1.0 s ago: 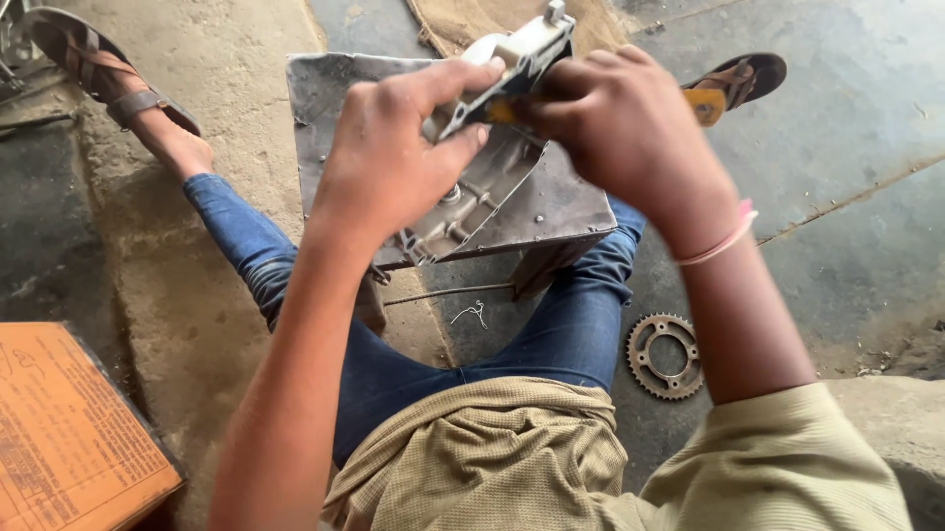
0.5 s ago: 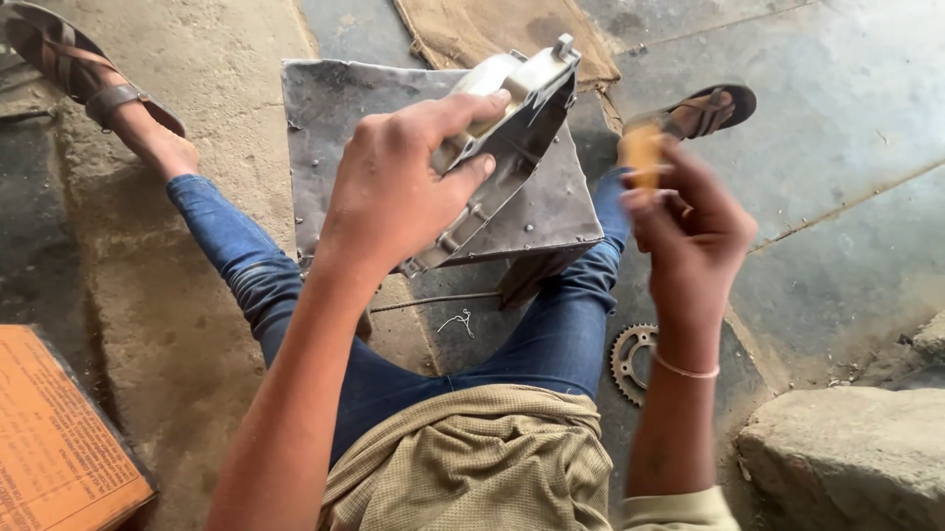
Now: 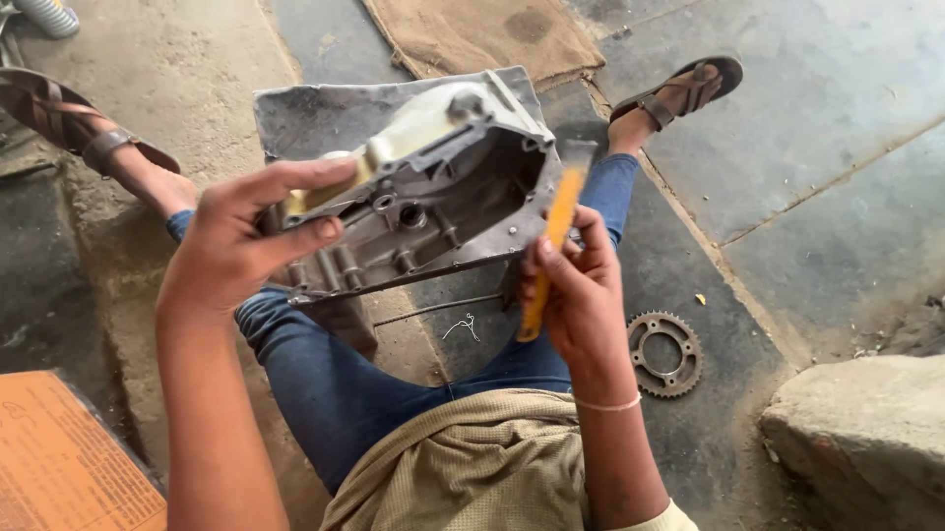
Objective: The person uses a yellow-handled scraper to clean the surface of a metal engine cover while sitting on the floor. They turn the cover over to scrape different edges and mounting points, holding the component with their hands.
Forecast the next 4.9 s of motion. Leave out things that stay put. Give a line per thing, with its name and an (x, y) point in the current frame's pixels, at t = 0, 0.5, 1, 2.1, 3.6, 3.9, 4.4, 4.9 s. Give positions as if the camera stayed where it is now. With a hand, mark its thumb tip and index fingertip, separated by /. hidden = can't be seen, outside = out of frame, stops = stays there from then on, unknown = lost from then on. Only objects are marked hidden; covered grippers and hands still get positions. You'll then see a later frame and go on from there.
metal engine cover: (413, 192) (390, 181) (353, 170) (426, 182) (445, 178) stops
yellow-handled scraper: (554, 243) (516, 253) (531, 288) (579, 195) (550, 187) (543, 175) (532, 155) (535, 145)
left hand: (342, 231)/(347, 178) (318, 222)/(302, 172) (284, 152)/(235, 102) (451, 111)/(449, 91) (448, 111)/(437, 94) (447, 105)/(436, 95) (445, 95)/(431, 93) (442, 89)/(430, 85)
right hand: (545, 241)/(546, 211) (518, 269)/(497, 204) (525, 242)/(527, 165) (573, 226)/(582, 174) (540, 188)/(579, 103) (473, 241)/(550, 92) (468, 217)/(556, 81) (496, 181)/(540, 105)

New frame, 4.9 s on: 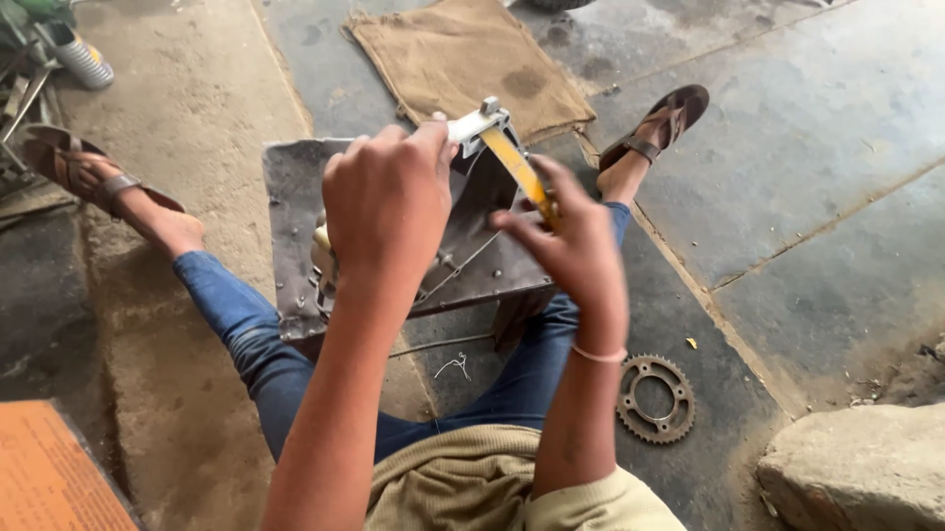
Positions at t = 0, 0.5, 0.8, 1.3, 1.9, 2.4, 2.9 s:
metal engine cover: (446, 211) (446, 210) (447, 208) (450, 211) (439, 214) (435, 219) (413, 224)
yellow-handled scraper: (532, 186) (533, 186) (534, 202) (535, 211) (520, 210) (512, 212) (628, 221)
left hand: (447, 136)/(437, 132) (447, 138)/(436, 127) (447, 142)/(439, 128) (453, 152)/(447, 135) (438, 164)/(428, 156) (437, 177)/(423, 141) (400, 155)/(410, 136)
right hand: (495, 217)/(536, 150) (510, 212)/(529, 212) (508, 225)/(529, 172) (514, 239)/(540, 175) (517, 248)/(534, 183) (507, 254)/(525, 188) (619, 274)/(637, 207)

